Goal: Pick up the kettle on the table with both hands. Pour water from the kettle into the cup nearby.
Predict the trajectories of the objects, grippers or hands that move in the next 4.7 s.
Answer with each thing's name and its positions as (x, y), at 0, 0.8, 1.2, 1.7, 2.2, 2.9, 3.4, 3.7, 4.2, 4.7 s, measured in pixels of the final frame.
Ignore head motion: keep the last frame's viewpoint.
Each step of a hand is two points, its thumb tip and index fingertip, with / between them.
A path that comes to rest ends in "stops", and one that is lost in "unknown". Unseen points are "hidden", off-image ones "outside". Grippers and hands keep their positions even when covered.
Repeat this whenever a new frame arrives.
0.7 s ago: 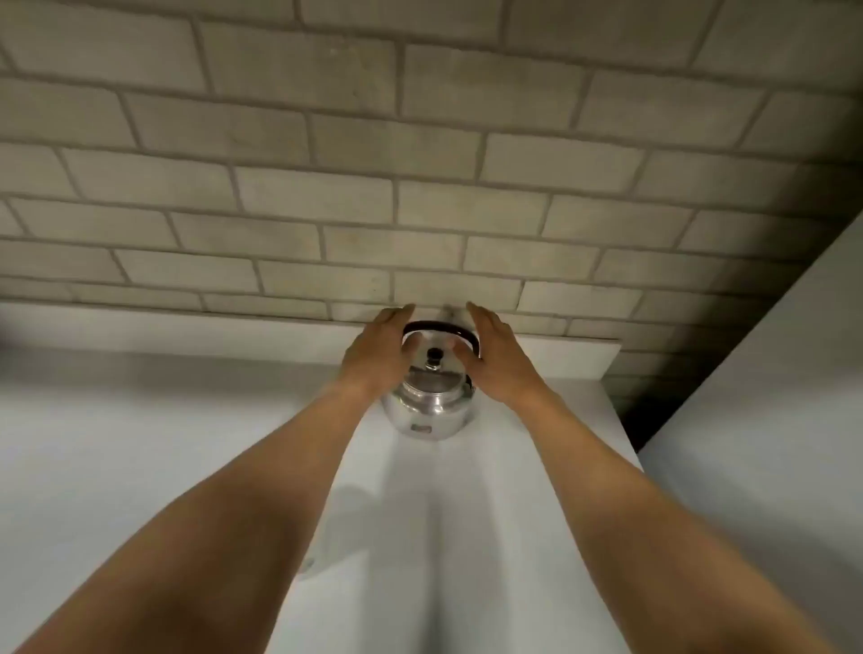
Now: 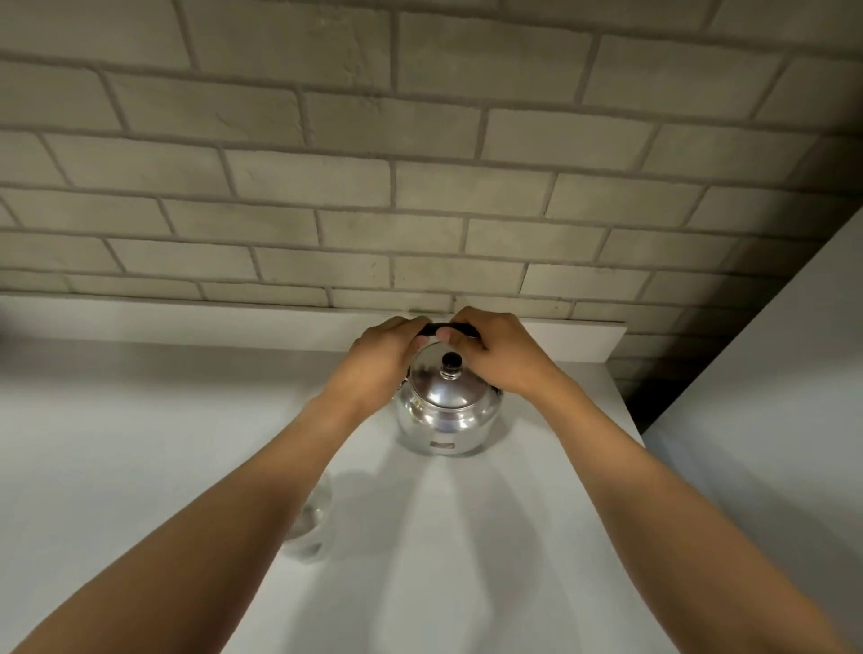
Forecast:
silver metal kettle with black handle: (449, 402) (455, 539) (441, 549) (436, 522) (445, 514) (462, 505) (462, 495) (464, 491) (460, 487) (457, 485)
left hand: (422, 334)/(430, 329) (442, 577)/(433, 519) (419, 568)/(405, 510) (399, 539)/(380, 489) (404, 530)/(386, 478) (417, 526)/(392, 474) (420, 516)/(395, 462) (420, 517)/(398, 463) (418, 514)/(393, 457) (412, 514)/(390, 459)
right hand: (442, 328)/(448, 340) (434, 457)/(449, 458) (368, 454)/(388, 438) (285, 446)/(320, 423) (263, 451)/(310, 426) (269, 453)/(316, 432) (262, 451)/(317, 427) (263, 450)/(326, 428) (258, 451)/(321, 427) (249, 458)/(322, 427)

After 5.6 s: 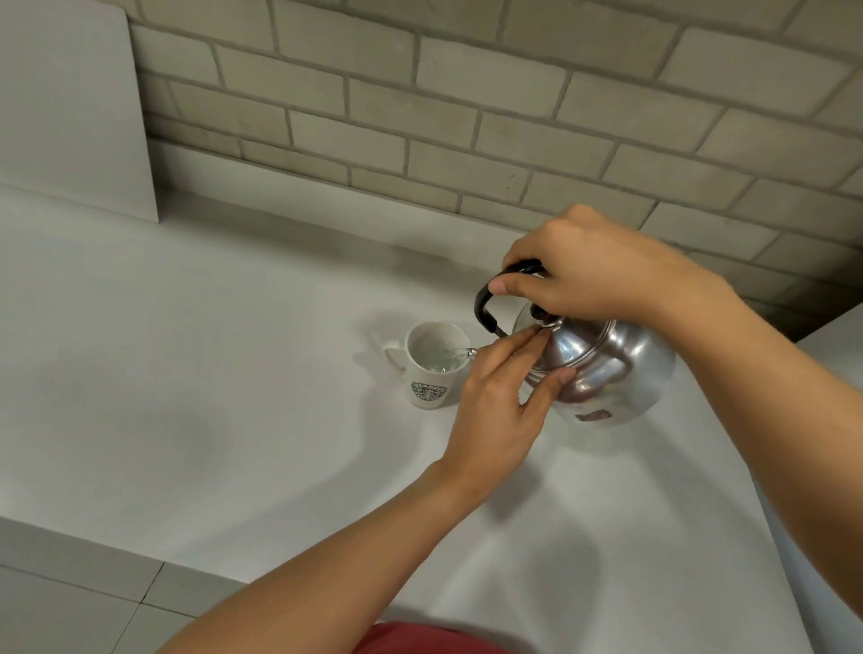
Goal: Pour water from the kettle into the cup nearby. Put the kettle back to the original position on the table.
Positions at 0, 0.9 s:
left hand: (561, 368)/(544, 330) (559, 306)/(579, 276)
right hand: (485, 278)/(504, 278) (607, 300)/(596, 295)

